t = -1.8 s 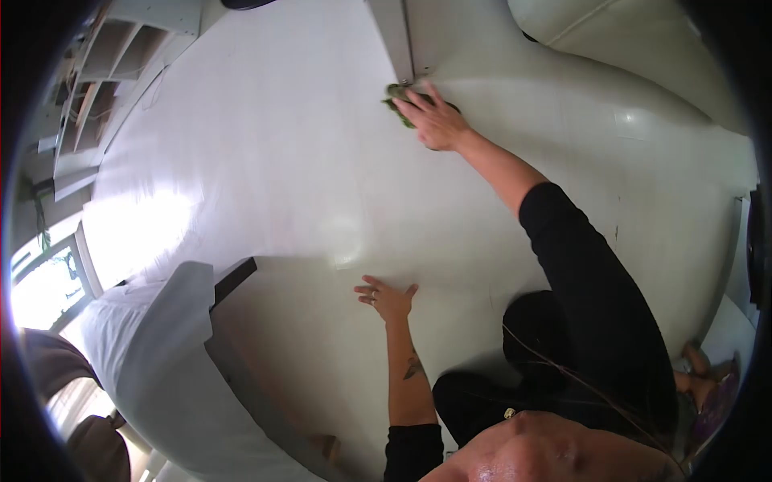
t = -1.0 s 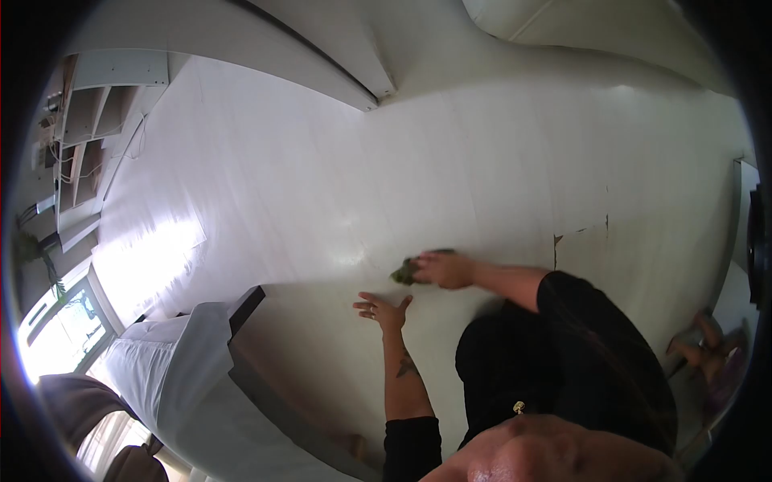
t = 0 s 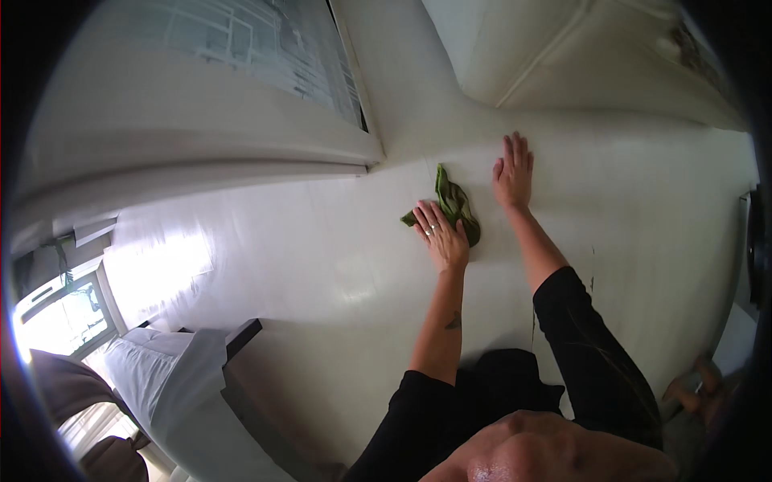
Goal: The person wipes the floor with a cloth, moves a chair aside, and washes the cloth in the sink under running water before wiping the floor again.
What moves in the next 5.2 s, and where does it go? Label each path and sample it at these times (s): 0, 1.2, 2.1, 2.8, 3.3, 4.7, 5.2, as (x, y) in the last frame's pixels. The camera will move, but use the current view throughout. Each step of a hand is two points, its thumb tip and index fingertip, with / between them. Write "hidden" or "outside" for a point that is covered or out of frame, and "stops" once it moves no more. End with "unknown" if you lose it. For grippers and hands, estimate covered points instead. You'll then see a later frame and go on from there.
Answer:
green cleaning cloth: (449, 210) (393, 249) (391, 69) (387, 217) (427, 348) (451, 410) (449, 437)
left hand: (457, 218)/(430, 199) (387, 247)/(364, 249) (410, 76)/(391, 58) (398, 201)/(370, 208) (442, 331)/(419, 345) (456, 399)/(439, 412) (440, 429)/(434, 437)
right hand: (501, 158)/(506, 137) (490, 163)/(498, 136) (491, 163)/(498, 138) (491, 165)/(500, 141) (485, 165)/(495, 140) outside (403, 389)/(383, 388)

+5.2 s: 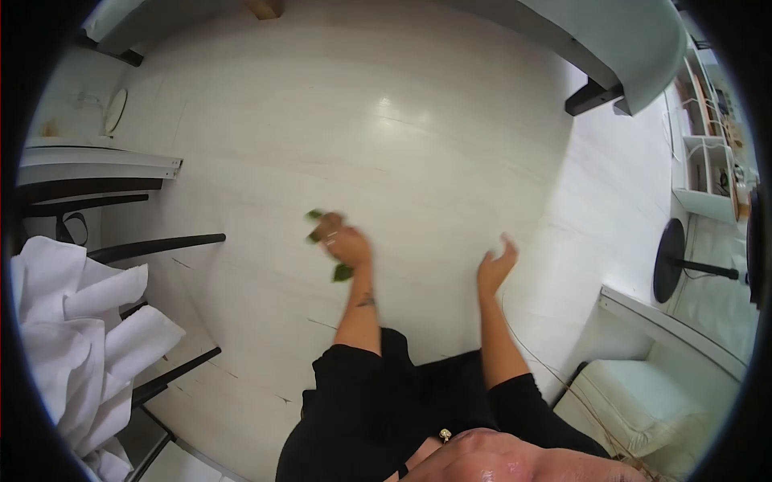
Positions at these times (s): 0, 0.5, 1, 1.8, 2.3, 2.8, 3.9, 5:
green cleaning cloth: (329, 237) (408, 119) (248, 221) (205, 194) (165, 192) (241, 162) (151, 246) (192, 289)
left hand: (349, 229)/(336, 214) (414, 133)/(422, 127) (258, 209)/(247, 207) (214, 189)/(205, 181) (168, 182)/(164, 180) (247, 174)/(240, 161) (158, 243)/(153, 244) (205, 287)/(197, 284)
right hand: (491, 247)/(508, 230) (446, 249)/(471, 234) (446, 248)/(469, 232) (448, 243)/(468, 232) (321, 160)/(339, 142) stops

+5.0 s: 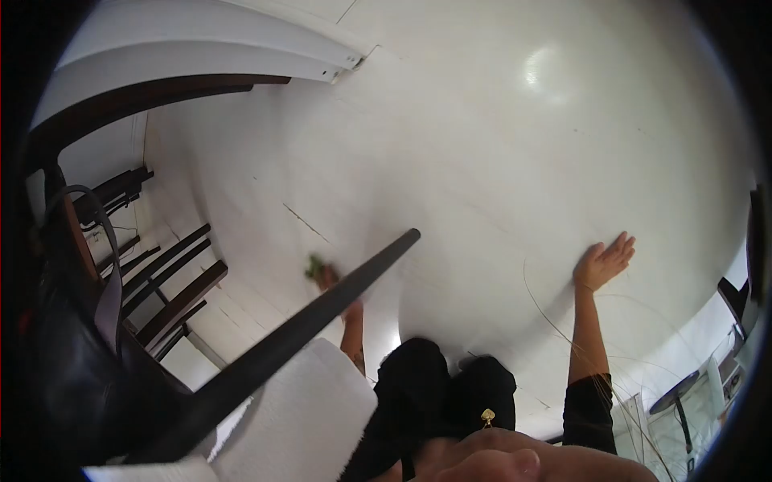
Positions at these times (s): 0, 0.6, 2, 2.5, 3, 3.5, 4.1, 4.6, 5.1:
green cleaning cloth: (318, 269) (500, 146) (442, 305) (313, 256) (531, 281) (360, 304) (563, 387) (419, 330) (568, 395)
left hand: (342, 274)/(328, 263) (511, 164)/(510, 136) (456, 325)/(449, 301) (299, 242)/(290, 239) (531, 290)/(534, 276) (368, 295)/(353, 286) (555, 394)/(567, 391) (435, 324)/(419, 316) (563, 398)/(573, 397)
right hand: (602, 241)/(626, 232) (604, 244)/(630, 236) (543, 326)/(573, 300) (533, 333)/(566, 313) (541, 331)/(568, 315) (523, 408)/(527, 414) (518, 409)/(520, 416) stops

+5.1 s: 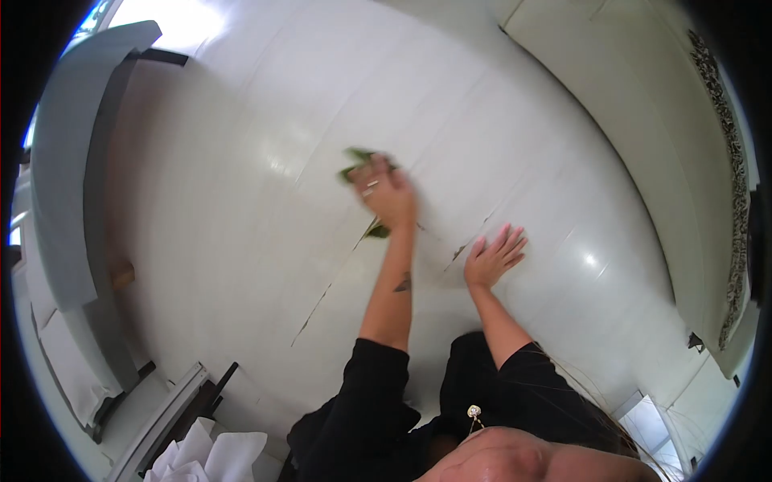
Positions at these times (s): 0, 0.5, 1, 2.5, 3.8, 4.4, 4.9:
green cleaning cloth: (369, 181) (502, 133) (353, 110) (569, 304) (551, 212) (639, 280) (586, 346)
left hand: (398, 176)/(379, 159) (522, 152)/(522, 125) (370, 119)/(363, 100) (567, 320)/(583, 306) (556, 220)/(554, 200) (648, 293)/(652, 281) (581, 356)/(592, 346)
right hand: (484, 237)/(510, 224) (507, 261)/(521, 243) (559, 256)/(582, 252) (597, 331)/(607, 327) (604, 350)/(611, 352) (603, 350)/(609, 352) (600, 361)/(609, 358)

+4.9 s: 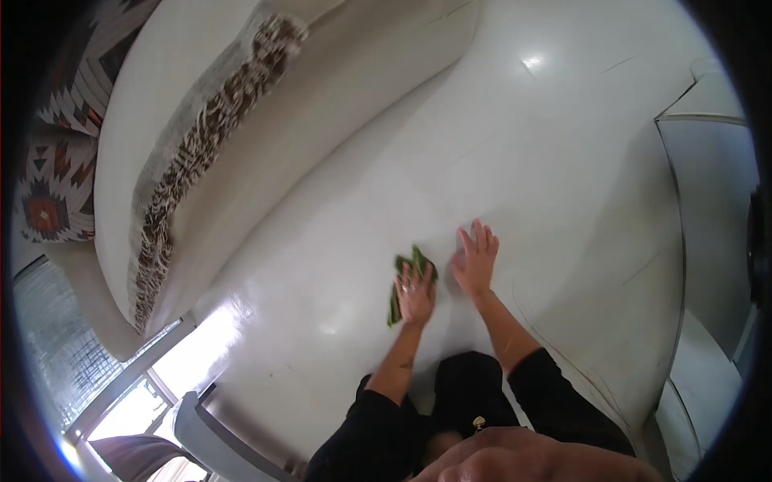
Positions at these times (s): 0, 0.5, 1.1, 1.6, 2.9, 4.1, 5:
green cleaning cloth: (410, 277) (450, 98) (313, 236) (338, 415) (418, 456) (417, 471) (412, 451)
left hand: (432, 281)/(425, 259) (477, 91)/(465, 87) (337, 229)/(317, 218) (334, 404)/(328, 409) (411, 451)/(413, 456) (403, 467)/(406, 468) (408, 446)/(402, 449)
right hand: (462, 250)/(472, 225) (574, 207)/(591, 195) (573, 212)/(589, 200) (388, 302)/(366, 292) (326, 346)/(312, 339) (348, 431)/(336, 426) (348, 428)/(336, 425)

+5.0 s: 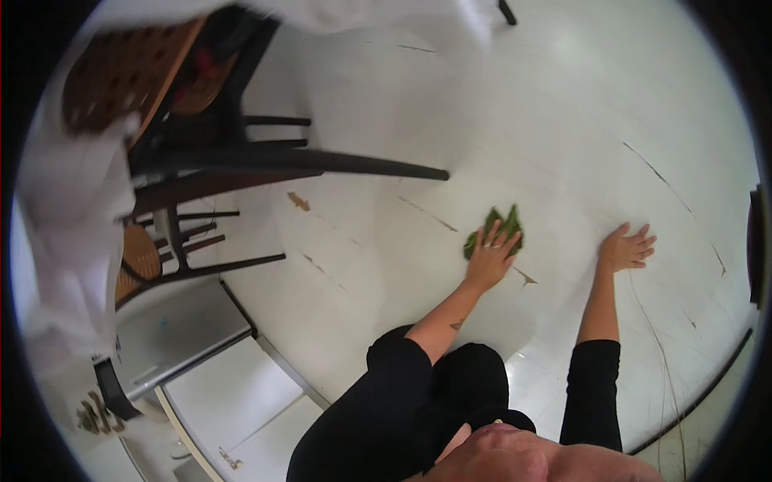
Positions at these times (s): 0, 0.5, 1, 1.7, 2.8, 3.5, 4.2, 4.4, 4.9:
green cleaning cloth: (496, 234) (375, 260) (332, 149) (348, 204) (281, 179) (257, 280) (258, 325) (258, 335) (260, 357)
black chair with tan woven back and grey seat cover: (163, 241) (163, 241) (163, 241) (163, 241) (163, 241) (163, 241) (159, 239) (171, 264) (173, 306)
left hand: (513, 256)/(518, 231) (394, 264)/(382, 247) (347, 149)/(335, 135) (362, 214)/(357, 195) (293, 181)/(288, 173) (258, 275)/(252, 270) (218, 294)/(217, 293) (225, 321)/(223, 319) (252, 347)/(256, 347)
right hand: (628, 221)/(650, 225) (528, 281)/(533, 269) (390, 225)/(389, 202) (391, 224)/(388, 202) (394, 224)/(388, 201) (276, 211)/(284, 200) (160, 237)/(170, 230) (176, 288)/(182, 285) (215, 325)/(219, 320)

